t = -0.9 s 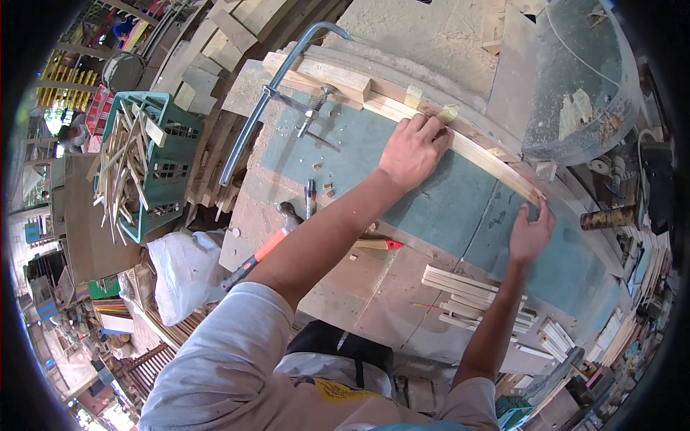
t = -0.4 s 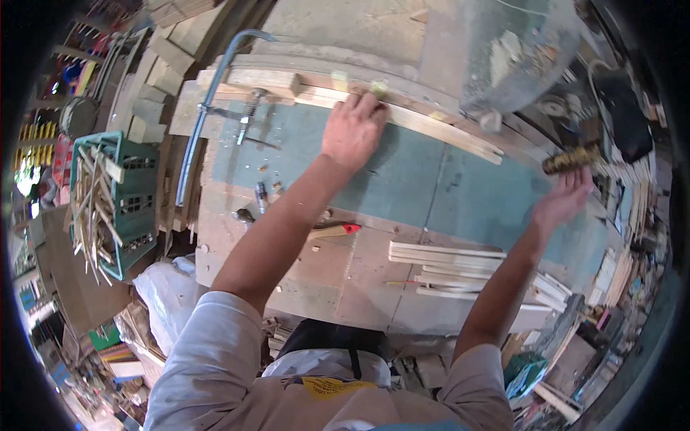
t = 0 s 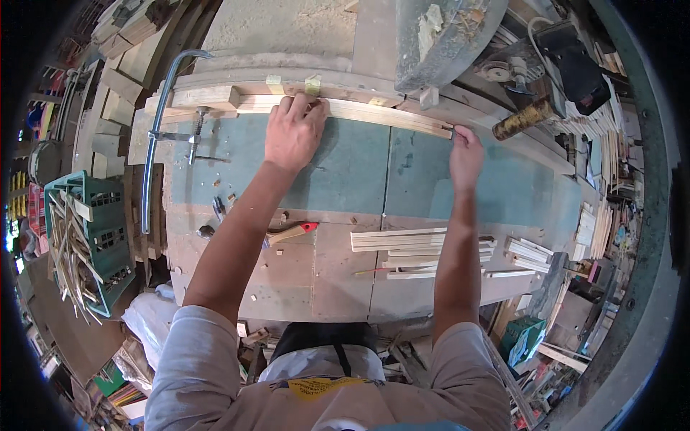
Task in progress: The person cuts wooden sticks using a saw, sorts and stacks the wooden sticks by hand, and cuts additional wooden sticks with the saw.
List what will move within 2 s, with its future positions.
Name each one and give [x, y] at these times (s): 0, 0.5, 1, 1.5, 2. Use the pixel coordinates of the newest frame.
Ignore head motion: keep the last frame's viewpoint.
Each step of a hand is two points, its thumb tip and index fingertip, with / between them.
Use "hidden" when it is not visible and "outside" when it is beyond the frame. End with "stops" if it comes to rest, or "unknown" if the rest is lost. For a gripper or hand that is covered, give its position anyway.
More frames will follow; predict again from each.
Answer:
pull saw with clear blade guard and wrapped handle: [464, 48] [464, 48] [465, 53] [468, 105] [471, 113]
right hand: [466, 134]/[461, 129] [542, 136]/[524, 118] [566, 155]/[531, 132] [558, 229]/[527, 199] [556, 233]/[526, 201]

